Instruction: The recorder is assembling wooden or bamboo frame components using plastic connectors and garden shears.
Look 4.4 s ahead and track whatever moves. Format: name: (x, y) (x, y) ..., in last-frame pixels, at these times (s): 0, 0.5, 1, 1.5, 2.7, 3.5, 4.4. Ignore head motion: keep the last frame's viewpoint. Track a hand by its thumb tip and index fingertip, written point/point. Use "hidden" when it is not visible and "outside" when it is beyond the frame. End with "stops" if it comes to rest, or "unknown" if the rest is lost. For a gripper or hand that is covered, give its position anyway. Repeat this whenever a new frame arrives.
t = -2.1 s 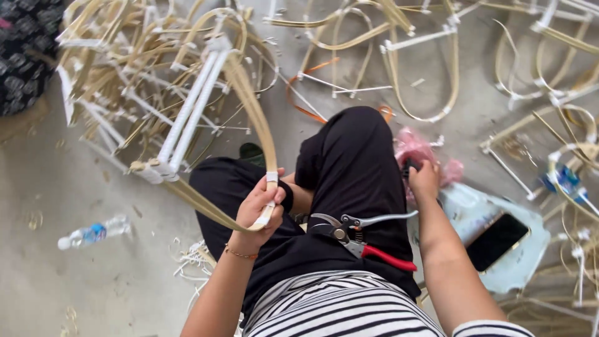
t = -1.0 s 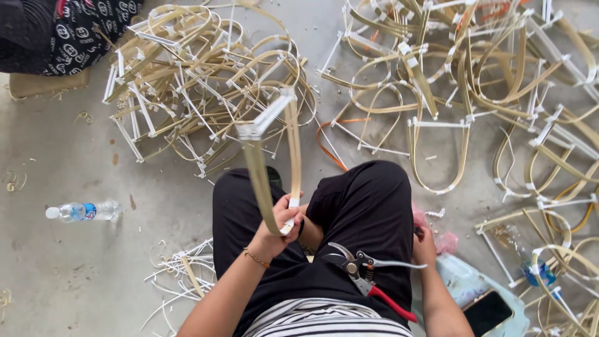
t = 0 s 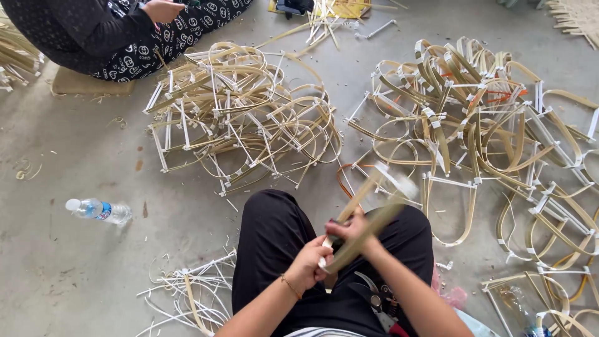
U-shaped bamboo frame with white crossbars: (365, 217) (373, 227) (343, 200) (414, 244) hidden hidden hidden
U-shaped bamboo frame with white crossbars: (449, 208) (449, 208) (449, 208) (449, 208) (449, 208) (460, 209) (358, 217)
small black and red lighter: (337, 227) (383, 192) (368, 231) (359, 238) (438, 286) (419, 296) hidden
left hand: (330, 250)/(334, 238) (332, 259)/(339, 249) (307, 233)/(310, 223) (327, 248)/(329, 236) (276, 190)/(271, 180) (295, 240)/(293, 218) (305, 207)/(298, 191)
right hand: (332, 223)/(351, 207) (348, 212)/(366, 192) (365, 223)/(359, 223) (353, 228)/(349, 233) (431, 286)/(434, 278) (424, 242)/(424, 237) (405, 220)/(378, 217)

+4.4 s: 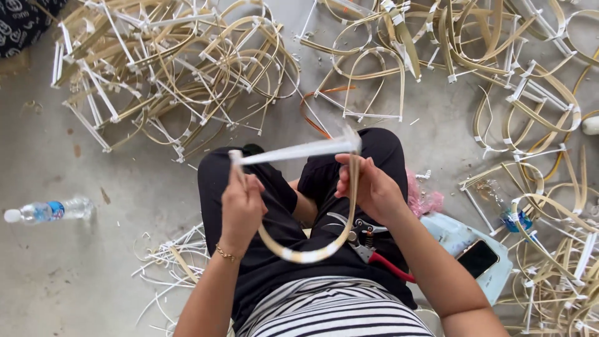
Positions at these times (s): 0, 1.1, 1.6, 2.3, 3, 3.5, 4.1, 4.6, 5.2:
U-shaped bamboo frame with white crossbars: (299, 198) (205, 247) (205, 248) (222, 238) (224, 226) (240, 218) (286, 277) (302, 274) (292, 271)
garden shears with red and grey handles: (363, 243) (363, 243) (363, 243) (363, 243) (363, 243) (373, 248) (363, 235) (362, 239) (354, 225)
left hand: (251, 174)/(240, 154) (237, 169)/(242, 151) (283, 240)/(292, 215) (309, 273)/(304, 262) (301, 245)/(312, 228) (266, 171)/(269, 150) (314, 210)/(328, 205) (321, 216)/(331, 213) (318, 216)/(330, 213)
right hand: (371, 158)/(340, 160) (348, 222)/(333, 218) (314, 224)/(320, 240) (322, 267)/(341, 284) (338, 252)/(334, 255) (398, 277)/(393, 235) (371, 276)/(361, 221) (371, 282)/(360, 226) (362, 248)/(362, 229)

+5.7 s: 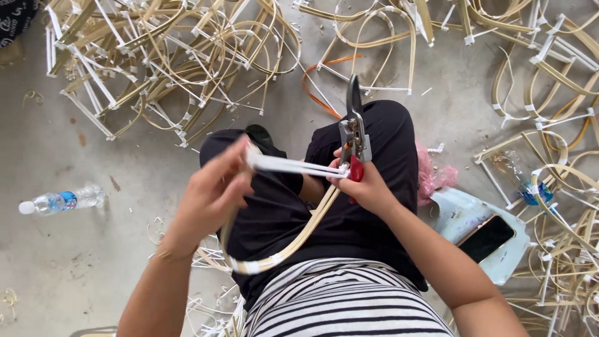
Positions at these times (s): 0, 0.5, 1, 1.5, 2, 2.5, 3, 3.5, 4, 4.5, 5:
U-shaped bamboo frame with white crossbars: (281, 206) (272, 246) (264, 215) (262, 224) (261, 230) (263, 211) (284, 219) (267, 253) (297, 266) (302, 261) (314, 232)
garden shears with red and grey handles: (354, 140) (369, 177) (358, 215) (358, 215) (358, 215) (358, 215) (384, 221) (383, 219) (383, 207) (381, 204) (376, 188)
left hand: (240, 179)/(248, 162) (311, 178)/(320, 185) (291, 180)/(300, 161) (314, 241)/(313, 221) (318, 243)/(312, 235) (311, 214)/(319, 198) (263, 140)/(270, 114) (310, 167)/(324, 154) (335, 182)/(347, 176) (342, 185)/(354, 179) (340, 182)/(352, 175)
right hand: (333, 182)/(335, 157) (378, 210)/(374, 168) (367, 193)/(357, 193) (336, 215)/(344, 234) (329, 237)/(346, 248) (352, 219)/(349, 215) (410, 238)/(407, 197) (397, 254)/(385, 226) (392, 249)/(380, 191) (398, 239)/(386, 188) (387, 216)/(379, 181)

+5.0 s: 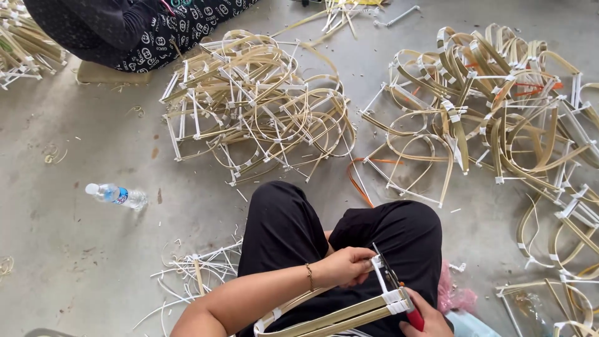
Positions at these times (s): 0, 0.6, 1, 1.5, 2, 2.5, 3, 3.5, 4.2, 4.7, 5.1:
U-shaped bamboo frame with white crossbars: (332, 304) (310, 237) (312, 241) (363, 206) (395, 188) (346, 227) (413, 210) (493, 265) (357, 219) (373, 215) (398, 221)
garden shears with red and grey handles: (398, 288) (419, 277) (434, 297) (399, 311) stops
small black and red lighter: hidden hidden hidden hidden hidden hidden hidden hidden (410, 285) (442, 274) (365, 225)
left hand: (370, 264)/(382, 263) (284, 182)/(289, 181) (285, 182)/(293, 179) (310, 155)/(312, 141) (332, 190)/(333, 171) (329, 195)/(334, 181) (344, 220)/(352, 208) (363, 248)/(380, 238) (349, 257)/(356, 250) (352, 248)/(361, 240) (355, 250)/(364, 239)
right hand: (402, 326)/(400, 286) (415, 307)/(411, 279) (440, 324)/(442, 296) (406, 285)/(408, 246) (421, 233)/(420, 208) (398, 270)/(404, 245) (432, 250)/(430, 228) (461, 241)/(459, 219) (409, 289)/(417, 288) (446, 269)/(449, 266) (370, 218)/(395, 193)

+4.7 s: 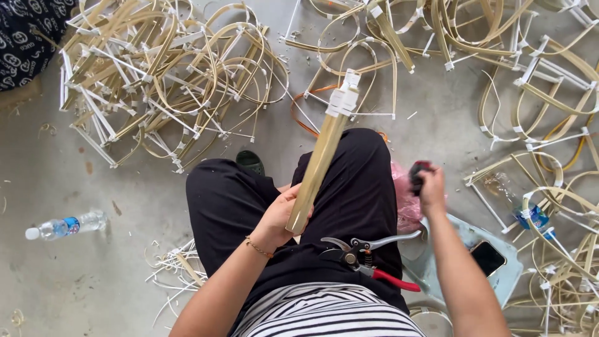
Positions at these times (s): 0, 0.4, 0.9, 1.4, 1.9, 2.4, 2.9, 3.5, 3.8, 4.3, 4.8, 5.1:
U-shaped bamboo frame with white crossbars: (323, 154) (349, 153) (332, 162) (318, 142) (356, 134) (360, 151) (364, 154) hidden hidden hidden hidden hidden
small black and red lighter: (418, 177) (316, 170) (341, 108) (340, 143) (329, 156) (347, 110) (368, 106) (429, 145) (425, 143) hidden hidden hidden
left hand: (309, 199)/(318, 185) (314, 199)/(322, 183) (307, 205)/(315, 190) (274, 177)/(280, 165) (275, 192)/(285, 174) (314, 202)/(324, 184) (311, 209)/(318, 191) (233, 147)/(219, 135) (242, 152)/(219, 134) (237, 148)/(218, 134) (242, 158)/(221, 141) (243, 162)/(222, 143)
right hand: (421, 172)/(424, 167) (318, 162)/(338, 122) (320, 120)/(331, 107) (335, 140)/(330, 143) (323, 154)/(320, 156) (332, 124)/(332, 106) (363, 103)/(363, 86) (423, 139)/(420, 139) (412, 146)/(421, 132) (430, 128)/(439, 107) (326, 222)/(324, 207) (324, 234)/(328, 216)

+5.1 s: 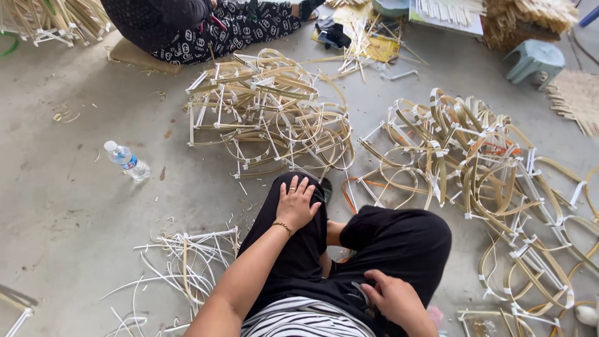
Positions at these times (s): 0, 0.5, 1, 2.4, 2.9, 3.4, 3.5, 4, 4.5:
left hand: (318, 206)/(312, 186) (315, 205)/(309, 186) (320, 204)/(314, 185) (316, 204)/(311, 185) (318, 207)/(312, 190) (316, 209)/(310, 190) (316, 209)/(311, 191) (314, 213)/(307, 197) (313, 218)/(306, 199)
right hand: (363, 288)/(367, 278) (367, 291)/(370, 282) (354, 296)/(355, 280) (343, 303)/(345, 285) (351, 306)/(354, 290) (351, 307)/(352, 287) (355, 296)/(355, 277) (428, 217)/(426, 212) (428, 197)/(431, 200)

